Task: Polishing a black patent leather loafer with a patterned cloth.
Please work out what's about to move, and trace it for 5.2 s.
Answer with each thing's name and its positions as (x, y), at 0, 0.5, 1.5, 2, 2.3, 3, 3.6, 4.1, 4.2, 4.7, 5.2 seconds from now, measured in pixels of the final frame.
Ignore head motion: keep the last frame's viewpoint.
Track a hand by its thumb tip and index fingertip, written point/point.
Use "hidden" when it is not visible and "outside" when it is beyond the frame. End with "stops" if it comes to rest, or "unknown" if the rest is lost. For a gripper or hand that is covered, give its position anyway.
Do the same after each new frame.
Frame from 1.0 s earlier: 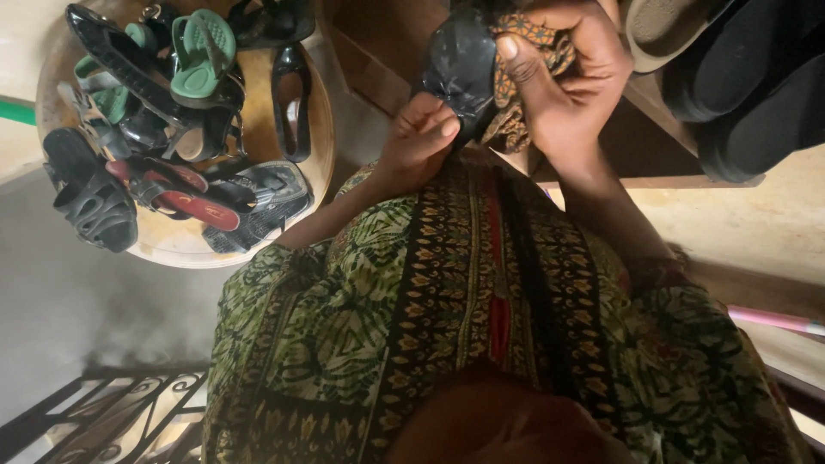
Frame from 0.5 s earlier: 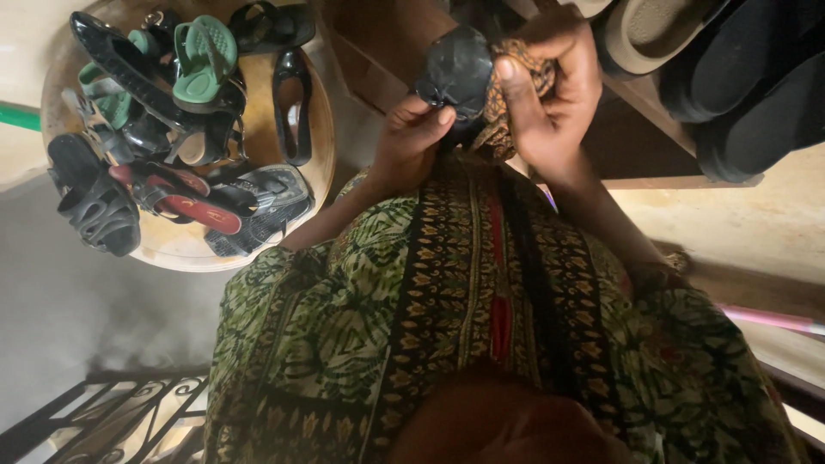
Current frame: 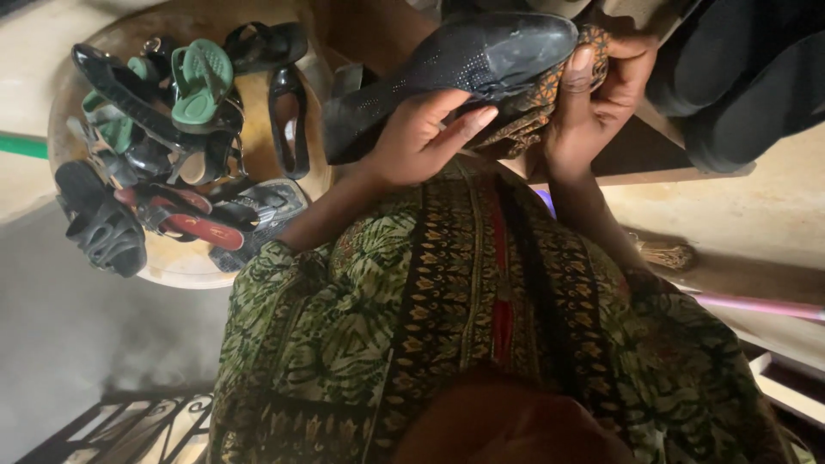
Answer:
black low-heeled loafer: (445, 77) (431, 84) (417, 81) (417, 83) (416, 81) (402, 76) (429, 56) (450, 50) (454, 50) (452, 52) (469, 62)
brown patterned cloth: (541, 101) (544, 106) (537, 115) (531, 116) (520, 124) (506, 124) (501, 132) (503, 129) (500, 132) (499, 135) (518, 101)
left hand: (487, 121)/(491, 107) (471, 119)/(479, 104) (457, 114)/(464, 89) (454, 106)/(457, 81) (457, 100)/(459, 73) (468, 107)/(468, 79) (465, 116)/(470, 88) (432, 79)/(460, 89) (425, 83)/(454, 82) (444, 91)/(445, 103) (470, 106)/(481, 101)
right hand: (579, 54)/(595, 51) (587, 63)/(592, 74) (511, 100)/(560, 47) (503, 103)/(557, 38) (492, 110)/(522, 60) (470, 121)/(471, 85) (472, 134)/(477, 109) (471, 115)/(495, 83) (467, 121)/(481, 89) (464, 129)/(468, 97) (508, 96)/(510, 90)

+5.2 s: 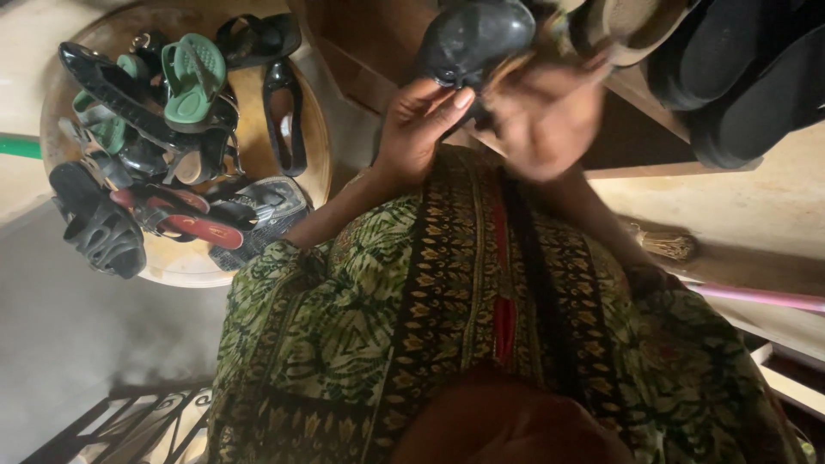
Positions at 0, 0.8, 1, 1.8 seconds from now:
black low-heeled loafer: (467, 54) (480, 62) (483, 66) (476, 108)
brown patterned cloth: (518, 93) (543, 87) (549, 91) (576, 141)
left hand: (468, 99)/(480, 94) (483, 97)/(494, 98) (483, 104)/(489, 109) (499, 139)/(494, 149)
right hand: (508, 88)/(509, 82) outside/(560, 5) (561, 7)/(555, 19) (538, 41)/(541, 58)

